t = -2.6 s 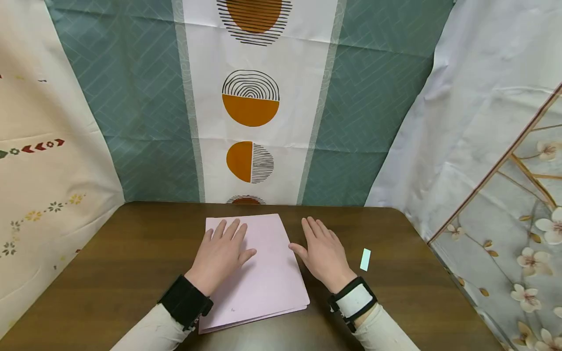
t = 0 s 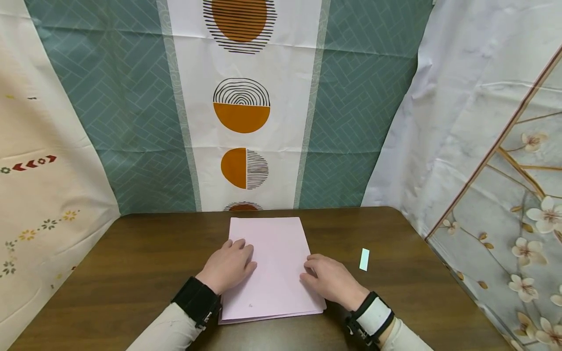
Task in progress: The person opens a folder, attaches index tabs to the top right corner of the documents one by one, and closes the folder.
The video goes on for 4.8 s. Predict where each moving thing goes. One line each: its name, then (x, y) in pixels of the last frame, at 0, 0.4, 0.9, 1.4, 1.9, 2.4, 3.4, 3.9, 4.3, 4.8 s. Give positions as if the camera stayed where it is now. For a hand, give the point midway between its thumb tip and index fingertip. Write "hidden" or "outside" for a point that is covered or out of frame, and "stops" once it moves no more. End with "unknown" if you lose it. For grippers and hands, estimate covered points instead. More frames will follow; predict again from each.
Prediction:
pink folder with clipped documents: (270, 265) (272, 261) (272, 260) (272, 259) (272, 260) (272, 260) (268, 250) (266, 247) (264, 245) (260, 247)
left hand: (250, 260) (252, 256) (257, 262) (267, 298) (268, 301) (268, 298) (270, 280) (270, 264) (270, 260) (258, 248)
right hand: (301, 274) (302, 271) (303, 269) (303, 269) (303, 273) (304, 272) (308, 243) (301, 261) (287, 284) (288, 284)

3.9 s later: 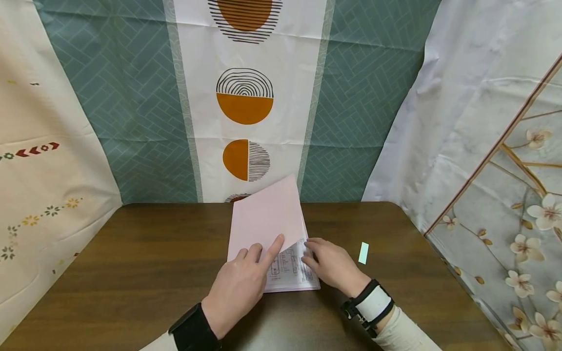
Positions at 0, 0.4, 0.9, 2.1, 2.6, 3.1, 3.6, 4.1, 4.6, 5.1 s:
pink folder with clipped documents: (267, 239) (265, 236) (261, 239) (233, 238) (231, 237) (230, 237) (229, 241) stops
left hand: (271, 255) (271, 252) (259, 240) (191, 235) (218, 256) (247, 256) (248, 260) (245, 258) (244, 260) (243, 251)
right hand: (302, 253) (287, 275) (288, 275) unknown

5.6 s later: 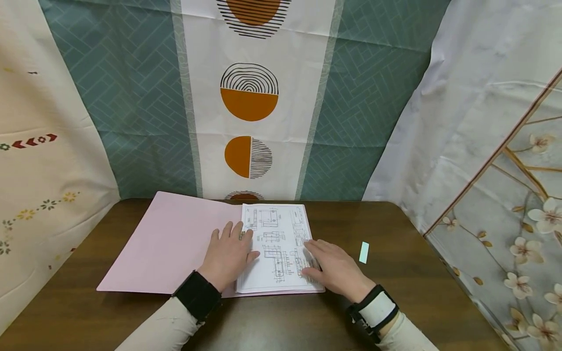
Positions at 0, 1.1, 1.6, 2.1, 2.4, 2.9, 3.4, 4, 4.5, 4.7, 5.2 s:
mint green index tab pad: (364, 253) hidden (364, 248) (361, 248) (357, 251) (355, 252) (356, 251) (330, 246) (295, 243) (284, 241) (273, 241)
left hand: (250, 246) (253, 242) (254, 243) (254, 243) (254, 243) (255, 245) (255, 247) (256, 253) (255, 259) (255, 260) (260, 251)
right hand: (302, 260) (358, 250) (361, 257) (361, 258) (363, 257) (361, 257) (359, 256) (332, 251) (298, 246) (286, 244) (273, 240)

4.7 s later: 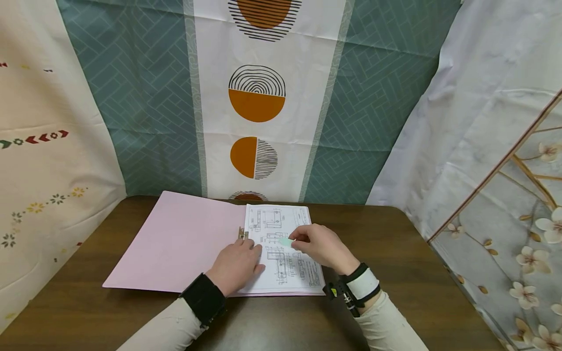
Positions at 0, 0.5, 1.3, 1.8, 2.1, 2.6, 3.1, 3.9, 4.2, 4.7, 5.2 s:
mint green index tab pad: (288, 242) (276, 242) (275, 242) (278, 240) (278, 241) (277, 242) (278, 243) (283, 249) (284, 250) stops
left hand: (258, 260) (263, 251) (270, 246) (269, 246) (269, 246) (269, 246) (270, 249) (274, 253) (275, 255) stops
right hand: (289, 245) (277, 241) (276, 242) (280, 244) (280, 245) (280, 242) (281, 244) (280, 244) (280, 242) (280, 241) (282, 237)

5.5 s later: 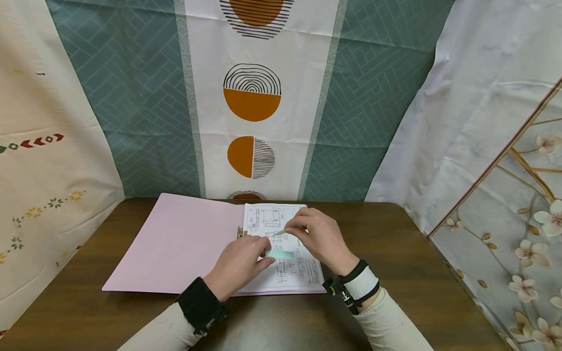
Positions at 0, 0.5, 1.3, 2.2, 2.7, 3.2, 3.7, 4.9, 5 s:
mint green index tab pad: (280, 254) (276, 278) (279, 306) (275, 311) stops
single mint green index tab: (280, 233) (280, 233) (281, 232) (292, 232) (300, 222) (304, 213) stops
left hand: (268, 261) (263, 282) (264, 310) (256, 257) (251, 263) stops
right hand: (284, 233) (284, 233) (285, 233) (296, 232) (302, 222) (307, 211) stops

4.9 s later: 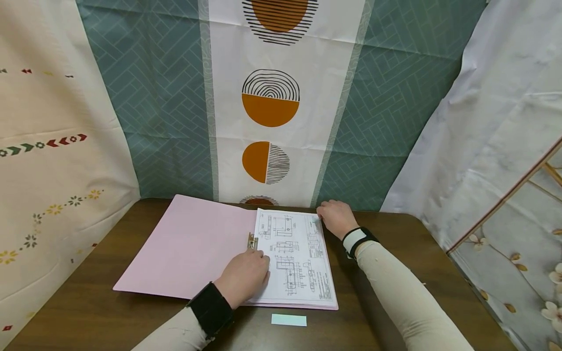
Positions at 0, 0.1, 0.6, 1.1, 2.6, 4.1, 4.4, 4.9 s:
left hand: (262, 271) (262, 271) (263, 271) (264, 271) (316, 236) (314, 232) (312, 231) (305, 257)
right hand: (319, 218) (320, 218) (320, 222) (320, 224) (318, 227) (319, 227) (319, 228) (321, 238)

